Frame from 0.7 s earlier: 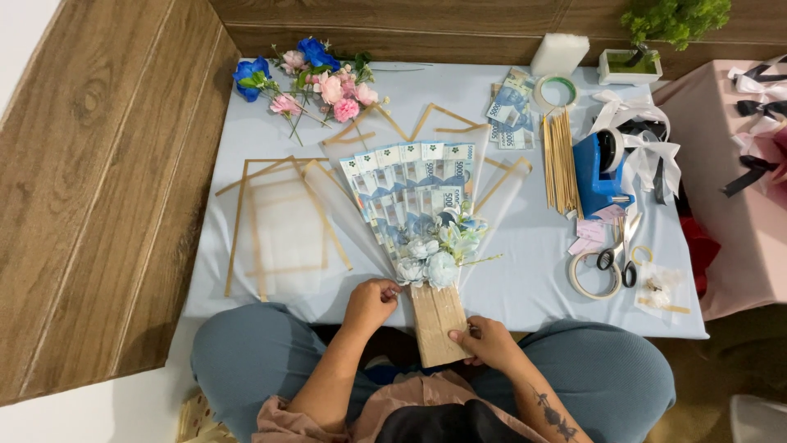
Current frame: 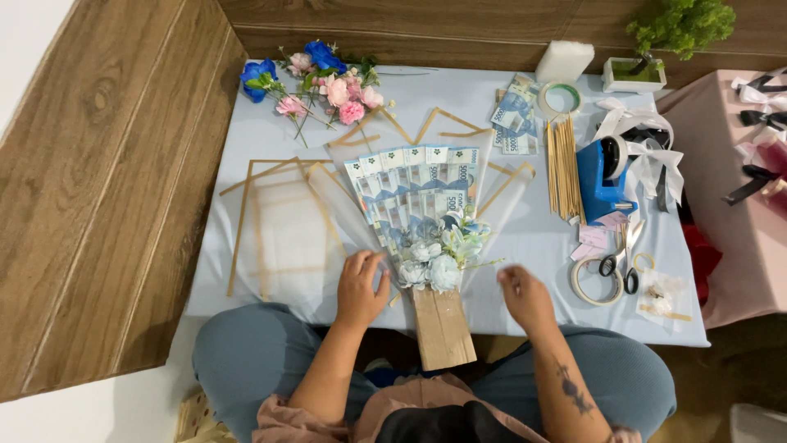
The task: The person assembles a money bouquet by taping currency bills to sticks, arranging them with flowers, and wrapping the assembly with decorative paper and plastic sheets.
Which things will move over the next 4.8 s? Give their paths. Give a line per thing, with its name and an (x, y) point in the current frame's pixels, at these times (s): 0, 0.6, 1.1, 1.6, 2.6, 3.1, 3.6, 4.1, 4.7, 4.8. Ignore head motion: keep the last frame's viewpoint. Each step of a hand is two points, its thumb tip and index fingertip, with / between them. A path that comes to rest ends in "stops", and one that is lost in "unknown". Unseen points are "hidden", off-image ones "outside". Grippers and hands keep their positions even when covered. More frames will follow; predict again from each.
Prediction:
left hand: (385, 273)/(386, 257) (390, 273)/(386, 230) (391, 272)/(386, 229) (399, 300)/(390, 289) (408, 291)/(398, 284) (409, 291)/(396, 285) (404, 293)/(392, 284) (446, 313)/(448, 289) stops
right hand: (497, 276)/(502, 273) (476, 236)/(482, 203) (484, 230)/(488, 200) (462, 292)/(464, 291) (447, 302)/(464, 287) (451, 302)/(469, 285) (470, 296)/(470, 290) (456, 290)/(461, 293) stops

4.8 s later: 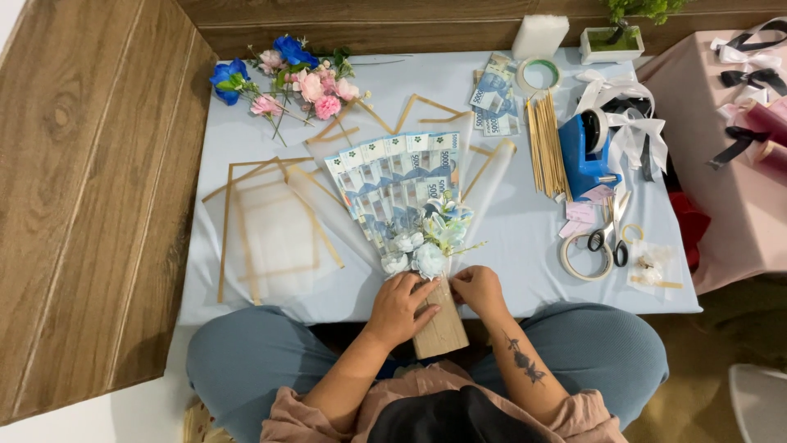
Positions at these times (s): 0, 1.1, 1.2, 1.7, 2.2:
left hand: (436, 307)/(439, 280) (437, 309)/(439, 283) (440, 309)/(438, 285) (449, 278)/(443, 285) (450, 275)/(458, 267)

